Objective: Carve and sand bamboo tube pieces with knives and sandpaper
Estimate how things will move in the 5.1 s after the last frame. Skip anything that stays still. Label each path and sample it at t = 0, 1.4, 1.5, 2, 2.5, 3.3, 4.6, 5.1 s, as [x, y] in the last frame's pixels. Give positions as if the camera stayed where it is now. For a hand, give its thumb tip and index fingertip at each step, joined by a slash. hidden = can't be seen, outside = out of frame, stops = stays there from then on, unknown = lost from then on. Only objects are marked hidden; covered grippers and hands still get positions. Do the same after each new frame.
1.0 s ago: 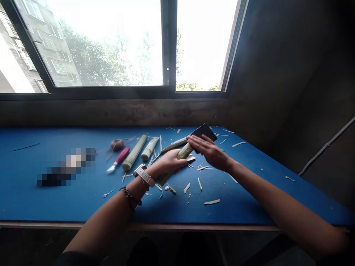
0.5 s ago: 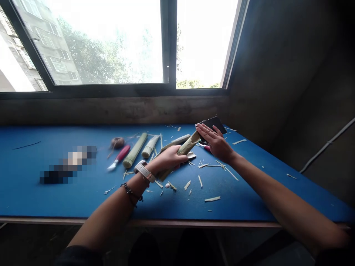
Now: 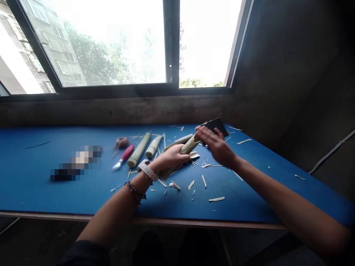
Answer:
carved bamboo tube with slanted end: [182, 152] [184, 147] [184, 147] [184, 147] [182, 150] [184, 151] [178, 146] [174, 118]
black sandpaper sheet: [215, 129] [231, 117] [219, 125] [221, 123] [210, 134] [211, 130] [236, 127] [233, 142]
left hand: [191, 159]/[188, 156] [192, 155]/[190, 152] [191, 155]/[189, 151] [191, 156]/[188, 153] [192, 156]/[188, 153] [191, 159]/[189, 158] [178, 154]/[177, 149] [178, 124]/[177, 131]
right hand: [209, 142]/[196, 132] [226, 132]/[214, 118] [215, 139]/[199, 131] [212, 139]/[196, 133] [210, 141]/[194, 133] [209, 142]/[195, 134] [226, 134]/[213, 127] [222, 141]/[212, 138]

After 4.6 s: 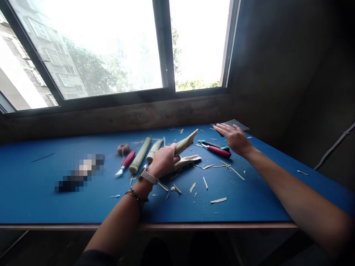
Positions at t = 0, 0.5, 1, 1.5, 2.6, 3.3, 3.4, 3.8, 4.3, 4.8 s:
carved bamboo tube with slanted end: [177, 149] [172, 122] [168, 126] [175, 134] [189, 143] [195, 142] [194, 143] [194, 143] [183, 144] [179, 139]
black sandpaper sheet: [234, 126] [233, 141] hidden hidden hidden hidden hidden hidden hidden [222, 146]
green bamboo tube: [179, 145] [179, 145] [178, 142] [191, 136] stops
left hand: [178, 158]/[176, 153] [176, 128]/[176, 135] [173, 131]/[174, 136] [180, 147]/[179, 139] [190, 153]/[191, 145] [191, 151]/[194, 143] [188, 151]/[193, 142] [186, 148]/[191, 140] [185, 152]/[184, 145] [182, 147]/[182, 137]
right hand: [224, 135]/[210, 128] [221, 141]/[211, 139] [215, 146]/[205, 145] [213, 151]/[201, 151] [204, 148]/[199, 144] [201, 146]/[196, 147] [201, 146]/[197, 149] [201, 145]/[205, 156] [209, 139]/[204, 140] [198, 154]/[197, 157]

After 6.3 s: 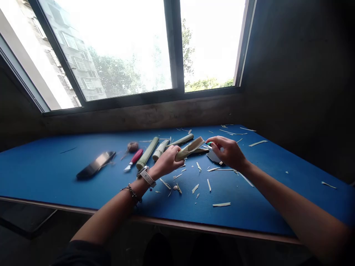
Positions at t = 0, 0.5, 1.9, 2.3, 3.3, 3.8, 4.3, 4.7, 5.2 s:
carved bamboo tube with slanted end: [183, 154] [173, 152] [172, 157] [172, 157] stops
black sandpaper sheet: [216, 156] [217, 154] [213, 146] [205, 151] [207, 146] stops
left hand: [184, 162]/[182, 156] [182, 162]/[180, 159] [187, 168]/[184, 166] stops
right hand: [210, 145]/[205, 142] [217, 146]/[210, 140] [201, 155]/[191, 151] [199, 156]/[188, 145] [201, 152]/[191, 147] [202, 151]/[192, 147] [203, 151]/[192, 147] stops

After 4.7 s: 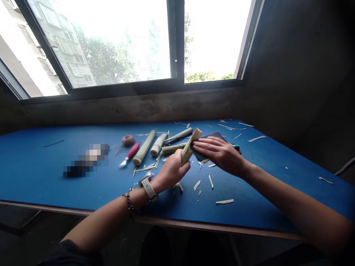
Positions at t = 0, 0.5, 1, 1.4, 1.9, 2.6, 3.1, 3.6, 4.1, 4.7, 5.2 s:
carved bamboo tube with slanted end: [185, 154] [186, 155] [186, 154] [186, 156] [183, 160] [189, 159] [179, 153] [183, 149] [176, 147] [179, 146] [174, 148]
black sandpaper sheet: [211, 145] [209, 143] [211, 141] [213, 143] [208, 153] [222, 134] [217, 140] [210, 143] [207, 158] stops
red-handled carving knife: [219, 143] [219, 143] [219, 143] [219, 143] [219, 143] [219, 143] [219, 143] [219, 143] [219, 143] [222, 141] [211, 146]
left hand: [189, 162]/[186, 160] [189, 163]/[187, 160] [192, 161]/[188, 160] [190, 163]/[187, 160] [185, 167]/[184, 163] [189, 170]/[192, 162] [184, 160]/[182, 155] [183, 156]/[181, 148] [182, 151]/[179, 147] [183, 151]/[183, 145] [180, 152]/[178, 144]
right hand: [208, 147]/[195, 143] [209, 146]/[196, 142] [205, 149]/[192, 142] [209, 149]/[194, 146] [205, 154]/[193, 152] [220, 137]/[208, 128] [209, 148]/[197, 143] [207, 147]/[194, 142] [214, 158]/[202, 147] [224, 144]/[225, 140] [213, 152]/[206, 142]

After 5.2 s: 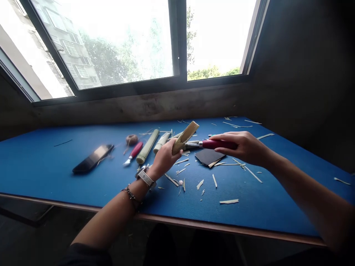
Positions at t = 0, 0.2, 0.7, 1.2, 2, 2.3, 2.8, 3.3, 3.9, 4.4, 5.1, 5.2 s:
red-handled carving knife: [214, 144] [219, 139] [215, 142] [212, 145] [216, 142] [224, 137] [223, 136] [219, 143] [224, 137] [220, 141] [224, 136] [218, 143]
left hand: [183, 150]/[181, 142] [182, 151]/[182, 141] [186, 154]/[186, 146] [186, 155]/[187, 147] [188, 158]/[190, 152] [185, 156]/[185, 151] stops
right hand: [217, 150]/[210, 140] [218, 148]/[210, 138] [217, 147]/[210, 137] [215, 151]/[208, 140] [220, 149]/[211, 138] [227, 144]/[219, 132] [225, 143]/[218, 133] [222, 150]/[213, 139] [227, 143]/[220, 134] [223, 146]/[215, 137] [225, 144]/[218, 134] [221, 148]/[214, 139]

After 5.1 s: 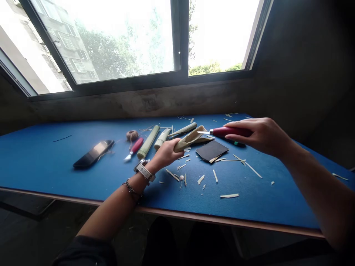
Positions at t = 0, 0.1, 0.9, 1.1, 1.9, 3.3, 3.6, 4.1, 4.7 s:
carved bamboo tube with slanted end: [180, 146] [180, 146] [182, 146] [180, 143] [180, 141] [178, 134] [182, 135] [185, 136] [182, 137]
red-handled carving knife: [226, 132] [220, 138] [217, 138] [226, 132] [216, 141] [215, 136] stops
left hand: [186, 153]/[186, 150] [185, 153]/[186, 149] [184, 152]/[185, 147] [180, 148]/[182, 140] [177, 140]/[179, 136] [177, 140]/[178, 134] [179, 141]/[180, 136] [181, 141]/[182, 136] [182, 143]/[183, 135]
right hand: [226, 139]/[219, 130] [222, 144]/[215, 135] [218, 144]/[212, 135] [226, 137]/[220, 130] [219, 141]/[213, 142] [218, 138]/[211, 135] [214, 141]/[208, 138] [220, 139]/[213, 133] [216, 141]/[210, 135]

